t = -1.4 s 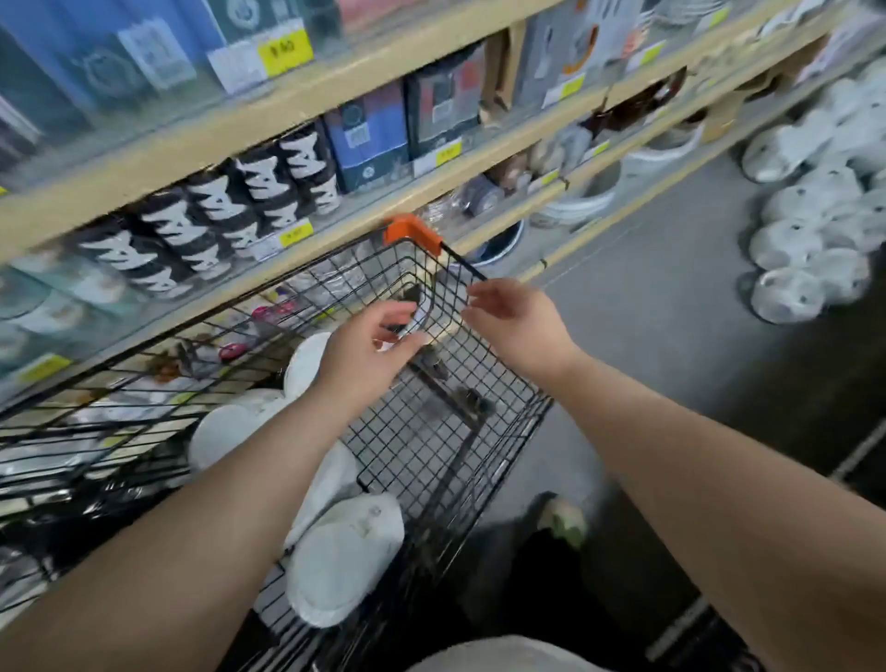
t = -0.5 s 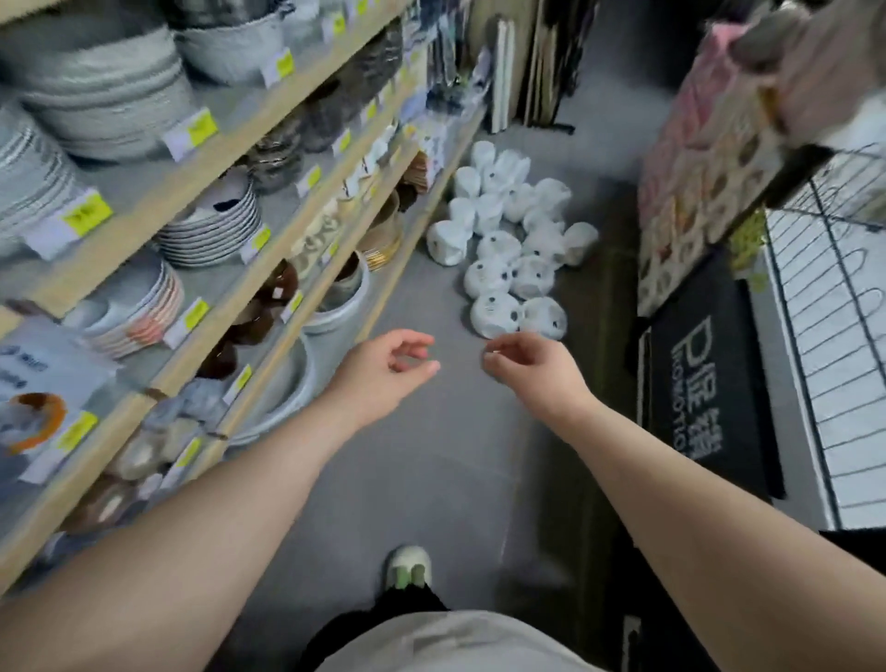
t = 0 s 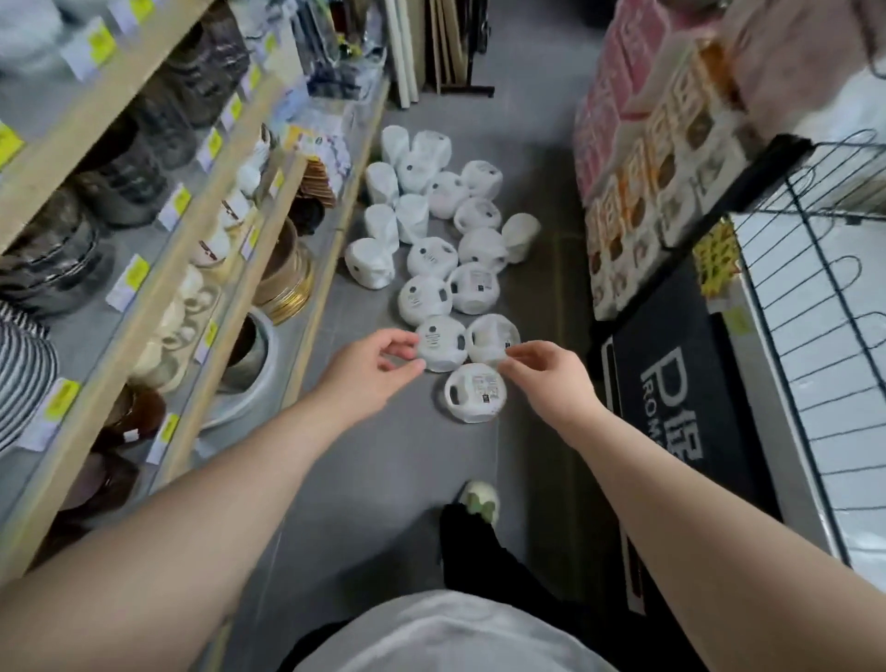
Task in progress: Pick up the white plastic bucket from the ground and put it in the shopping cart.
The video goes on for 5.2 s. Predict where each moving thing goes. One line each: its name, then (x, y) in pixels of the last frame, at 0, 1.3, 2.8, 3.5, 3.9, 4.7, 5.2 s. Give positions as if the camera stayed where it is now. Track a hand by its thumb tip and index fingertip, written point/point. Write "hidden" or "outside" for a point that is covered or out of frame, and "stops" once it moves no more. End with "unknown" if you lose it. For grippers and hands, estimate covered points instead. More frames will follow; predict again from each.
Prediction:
white plastic detergent bucket: (475, 394) (474, 391) (275, 198) outside hidden hidden hidden
left hand: (425, 361)/(423, 340) (476, 385)/(460, 371) (287, 226)/(193, 187) outside unknown
right hand: (502, 354)/(505, 347) (480, 363)/(485, 370) (275, 174)/(260, 160) outside unknown

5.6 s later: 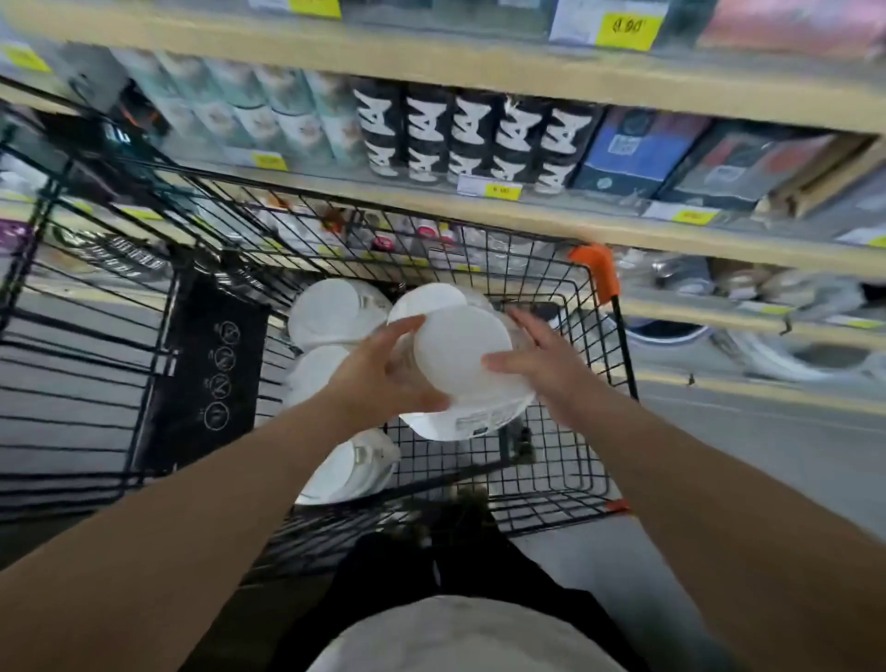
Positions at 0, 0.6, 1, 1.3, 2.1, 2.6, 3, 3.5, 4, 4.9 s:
white plastic detergent bucket: (464, 371) (462, 387) (459, 387) stops
left hand: (448, 399)/(425, 315) (432, 418)/(436, 347) (449, 383)/(440, 343) (575, 376)/(569, 343) outside outside outside outside outside outside
right hand: (478, 372)/(502, 313) (463, 397)/(489, 353) (478, 380)/(502, 355) (641, 403)/(648, 399) outside outside outside outside outside outside

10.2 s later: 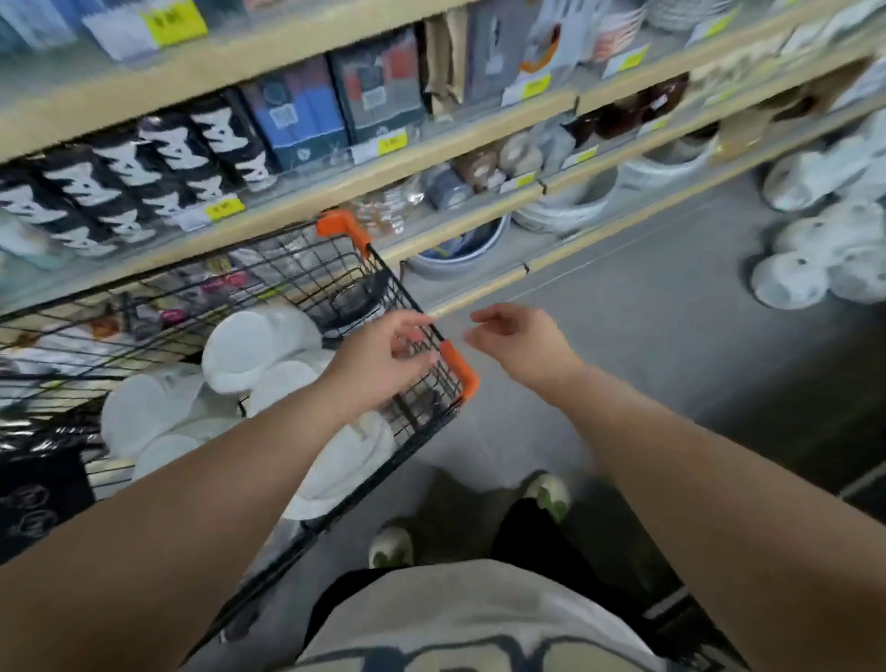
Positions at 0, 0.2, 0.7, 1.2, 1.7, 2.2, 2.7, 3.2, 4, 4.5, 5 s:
white plastic detergent bucket: (789, 280) (789, 280) (789, 280) (789, 280) (789, 280) (789, 280) (788, 276) (792, 271) outside outside outside
left hand: (440, 355)/(435, 322) (591, 269)/(588, 237) outside outside outside outside (819, 287)/(783, 259) (811, 279)/(784, 248) outside outside outside/(870, 107)
right hand: (463, 334)/(469, 324) (632, 254)/(632, 246) outside outside outside outside (813, 279)/(820, 261) (818, 277)/(823, 252) outside outside outside/(850, 18)

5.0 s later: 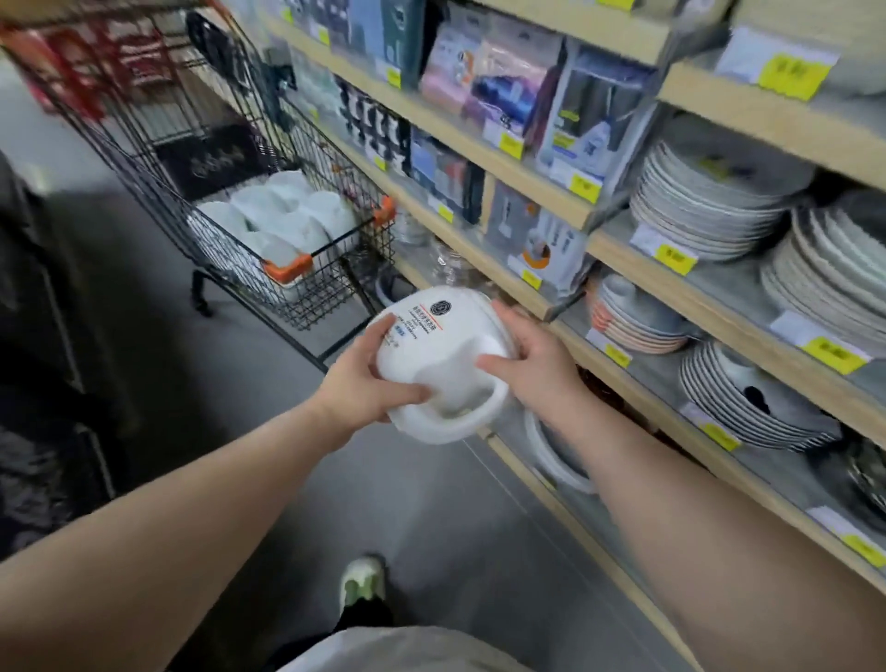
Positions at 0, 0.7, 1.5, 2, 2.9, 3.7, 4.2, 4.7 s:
white plastic detergent bucket: (443, 364) (292, 217) (293, 246) (279, 248) stops
left hand: (430, 391)/(398, 315) (278, 210)/(242, 192) (283, 219)/(246, 225) (266, 213)/(255, 215) (392, 232)/(408, 226) outside outside outside
right hand: (475, 362)/(488, 302) (308, 198)/(313, 169) (291, 207)/(298, 215) (287, 206)/(291, 212) (416, 249)/(429, 249) outside outside outside

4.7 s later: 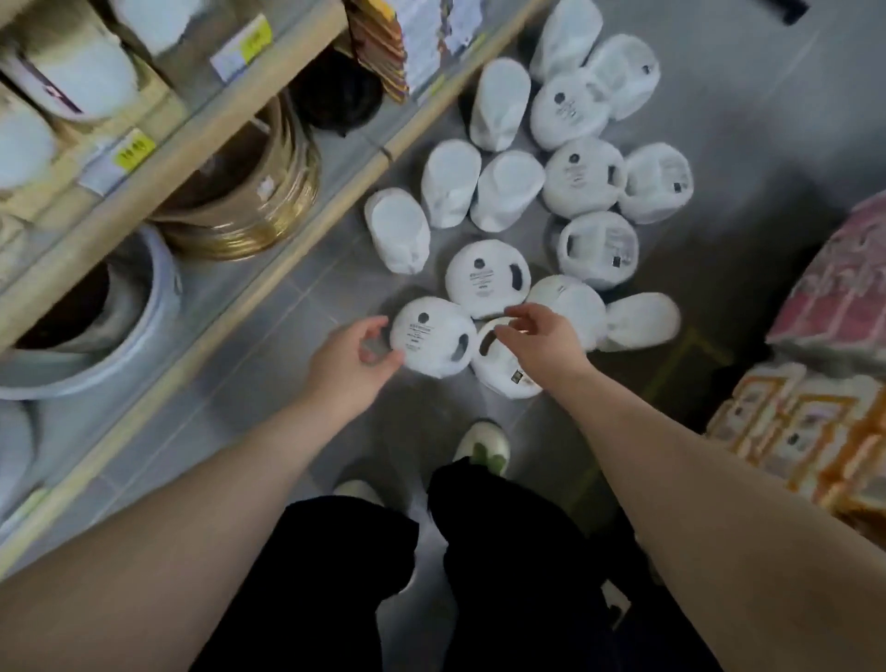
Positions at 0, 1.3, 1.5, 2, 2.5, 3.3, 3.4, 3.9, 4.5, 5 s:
white plastic detergent bucket: (433, 337) (390, 323) (318, 311) outside hidden hidden hidden hidden hidden hidden
left hand: (403, 352)/(386, 321) (390, 350)/(335, 302) (308, 358)/(221, 283) unknown
right hand: (495, 324)/(502, 310) (404, 313)/(406, 273) (327, 294)/(328, 223) unknown

